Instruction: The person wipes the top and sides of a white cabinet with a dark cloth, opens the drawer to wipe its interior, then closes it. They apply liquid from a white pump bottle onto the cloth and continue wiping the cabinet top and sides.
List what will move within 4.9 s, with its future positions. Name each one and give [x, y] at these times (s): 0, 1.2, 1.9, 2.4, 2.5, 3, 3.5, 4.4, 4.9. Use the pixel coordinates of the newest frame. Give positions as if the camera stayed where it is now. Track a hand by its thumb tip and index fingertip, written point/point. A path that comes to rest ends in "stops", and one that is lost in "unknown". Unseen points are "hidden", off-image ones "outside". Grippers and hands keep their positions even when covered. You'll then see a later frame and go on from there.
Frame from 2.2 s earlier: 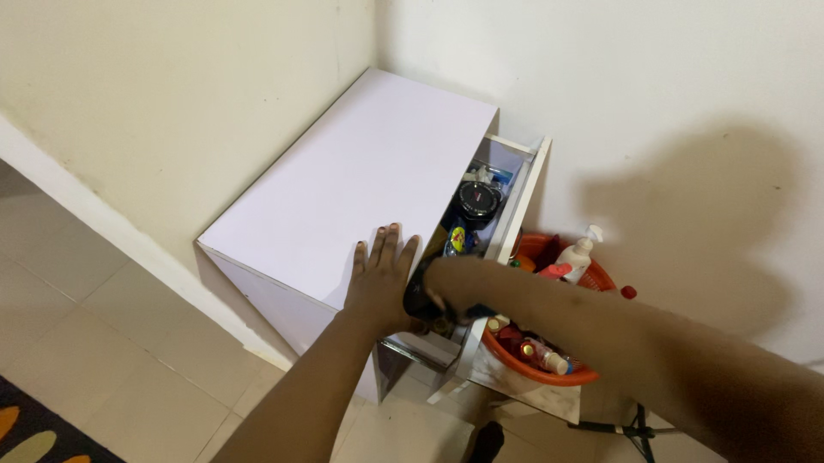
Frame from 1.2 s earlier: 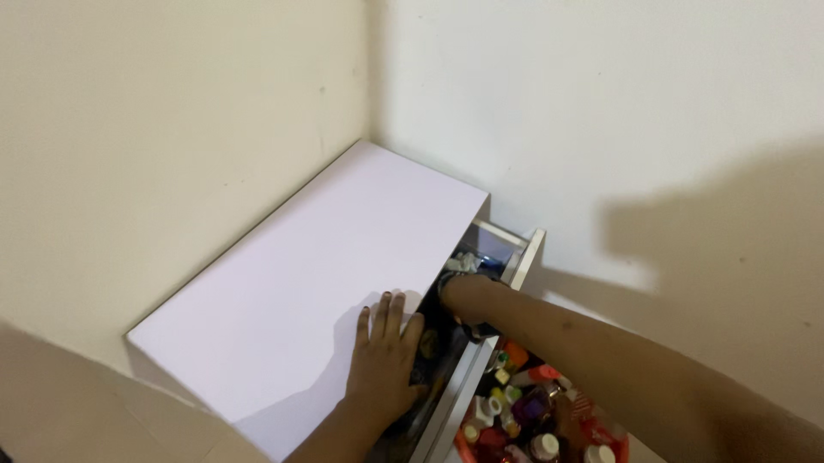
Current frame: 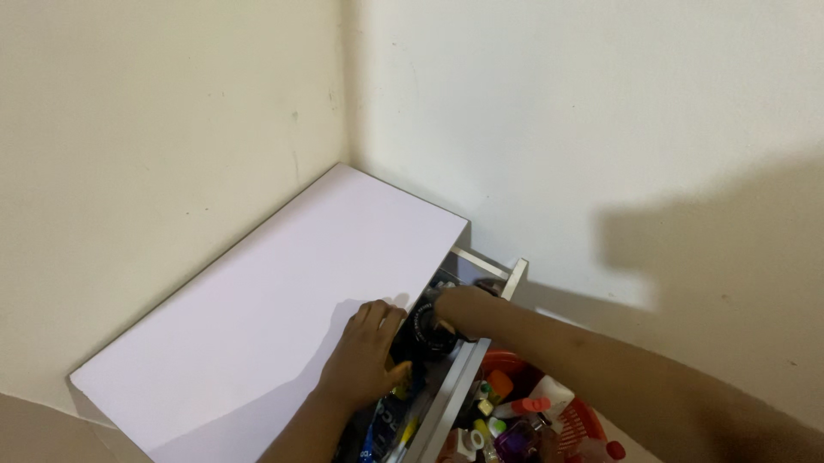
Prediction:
dark cloth: [466, 332] [474, 311] [488, 331] [487, 291] [480, 314] [484, 320] [495, 291] outside outside
left hand: [409, 370]/[404, 313] [407, 369]/[403, 319] [405, 366]/[403, 317] [409, 354]/[402, 316] [409, 353]/[402, 318] [406, 351]/[402, 319] [398, 347]/[398, 318] [327, 426]/[337, 403] outside/[358, 414]
right hand: [468, 327]/[460, 327] [476, 304]/[473, 308] [473, 323]/[467, 323] [490, 301]/[484, 291] [484, 328]/[473, 319] [498, 319]/[483, 305] [512, 295]/[500, 279] outside outside

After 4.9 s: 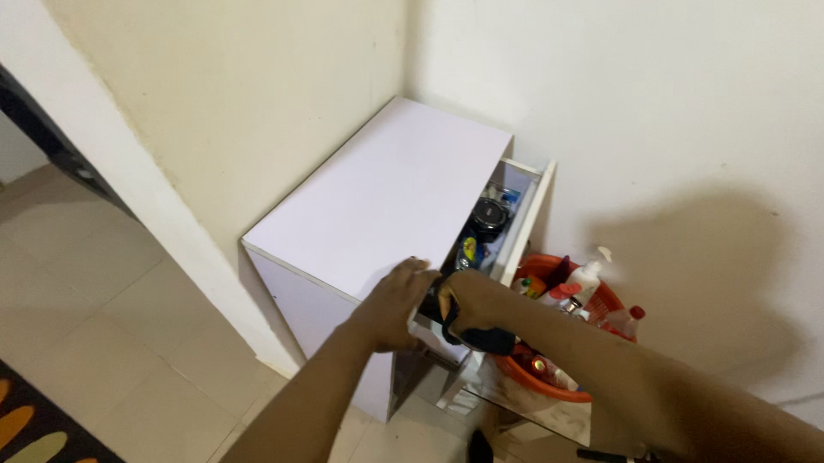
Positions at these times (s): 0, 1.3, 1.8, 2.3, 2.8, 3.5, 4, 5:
dark cloth: [482, 338] [477, 325] [487, 331] [449, 325] [490, 336] [451, 326] [481, 343] [465, 354]
left hand: [418, 348]/[437, 273] [404, 306]/[426, 263] [405, 306]/[424, 262] [404, 304]/[423, 261] [413, 313]/[424, 262] [418, 303]/[425, 257] [411, 316]/[420, 263] [414, 326]/[421, 266]
right hand: [454, 332]/[449, 317] [453, 320]/[455, 303] [464, 331]/[464, 315] [422, 302]/[455, 273] [459, 336]/[457, 281] [420, 313]/[414, 291] [468, 336]/[444, 297] [442, 320]/[457, 307]

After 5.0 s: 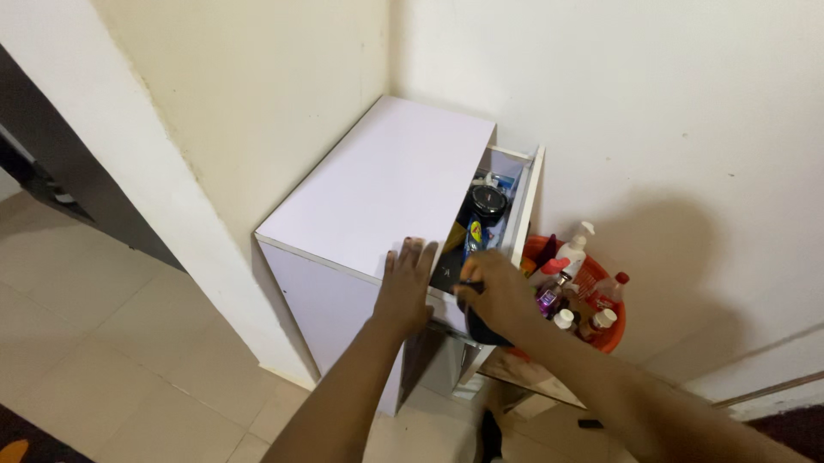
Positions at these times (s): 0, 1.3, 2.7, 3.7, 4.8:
dark cloth: [480, 322] [446, 316] [447, 314] [451, 307] [467, 309]
left hand: [429, 302]/[432, 244] [432, 306]/[423, 301] [437, 309]/[431, 300] [445, 297]/[435, 289] [466, 320]/[478, 296]
right hand: [456, 292]/[469, 279] [484, 285]/[474, 286] [484, 287]/[472, 282] [479, 280]/[469, 280] [476, 286]/[468, 284]

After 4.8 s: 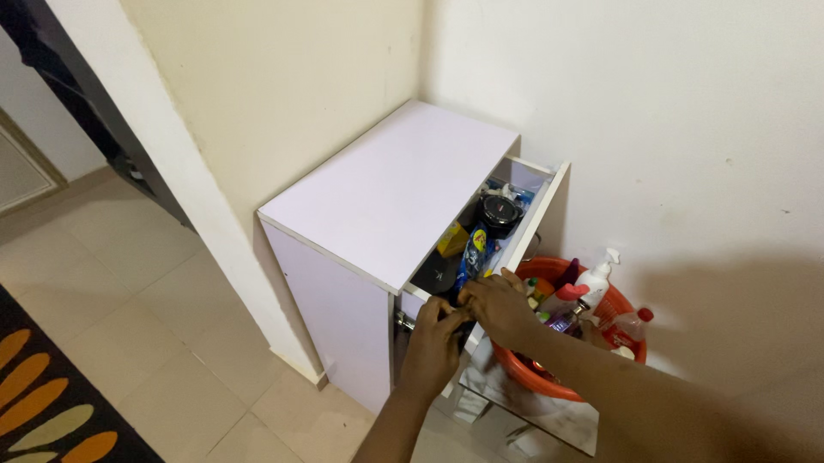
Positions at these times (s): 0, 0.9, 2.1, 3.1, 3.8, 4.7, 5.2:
dark cloth: [456, 327] [458, 340] [462, 366] [442, 394] [464, 367] [451, 365] [455, 363]
left hand: [454, 339]/[469, 314] [465, 323]/[466, 308] [456, 355]/[454, 339] [441, 385]/[438, 373] [455, 363]/[458, 352] [448, 355]/[442, 344] [454, 354]/[445, 349]

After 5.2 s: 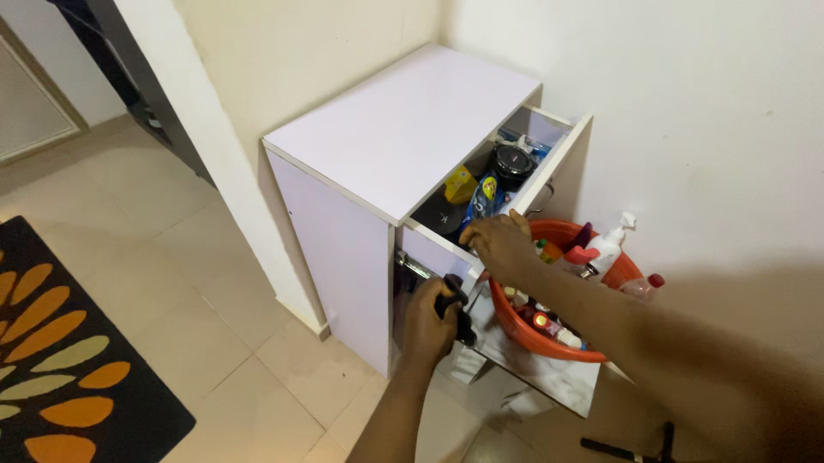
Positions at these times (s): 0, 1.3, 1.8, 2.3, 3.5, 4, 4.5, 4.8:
dark cloth: [456, 309] [447, 311] [437, 335] [439, 341] [456, 277] [567, 228] [541, 248] [499, 237]
left hand: [456, 300]/[447, 293] [456, 306]/[446, 296] [448, 328]/[436, 314] [451, 338]/[441, 317] [460, 254]/[449, 245] [556, 225]/[535, 182] [471, 263]/[488, 219] [455, 244]/[463, 187]
right hand: [477, 238]/[466, 240] [474, 233]/[463, 234] [484, 228]/[470, 231] [485, 224]/[472, 227] [464, 243]/[454, 228] [598, 201]/[592, 189] [565, 231]/[582, 227] [511, 229]/[528, 221]

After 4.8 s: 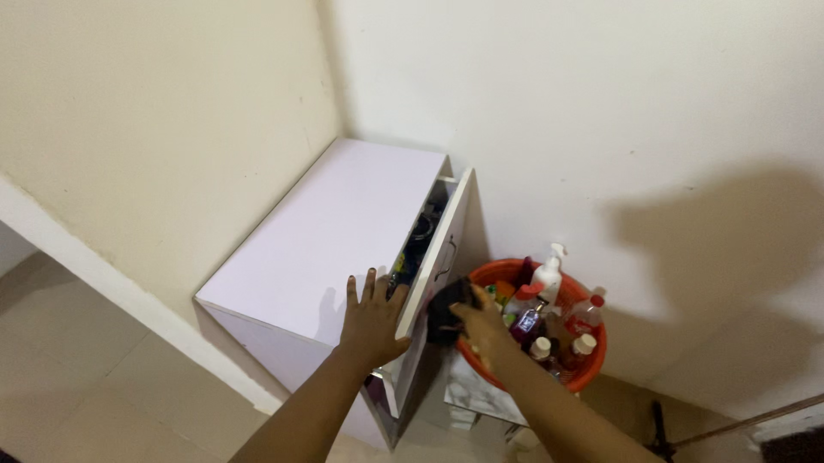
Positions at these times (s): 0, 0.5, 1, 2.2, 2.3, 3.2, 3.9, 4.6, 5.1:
dark cloth: [447, 313] [392, 338] [420, 285] [399, 374] [398, 364] [398, 351] [399, 320] [417, 264] [438, 214]
left hand: [406, 343]/[401, 288] [389, 327]/[410, 286] [374, 329]/[399, 289] [387, 317]/[397, 305] [387, 317]/[397, 308] [395, 316]/[402, 306] [401, 317]/[402, 306] [391, 303]/[395, 274] [435, 232]/[432, 221]
right hand: [454, 306]/[469, 287] [396, 335]/[397, 314] [424, 280]/[431, 264] [403, 369]/[397, 362] [398, 371]/[404, 350] [393, 376]/[401, 346] [404, 330]/[402, 309] [407, 289]/[412, 270] [423, 235]/[417, 240]

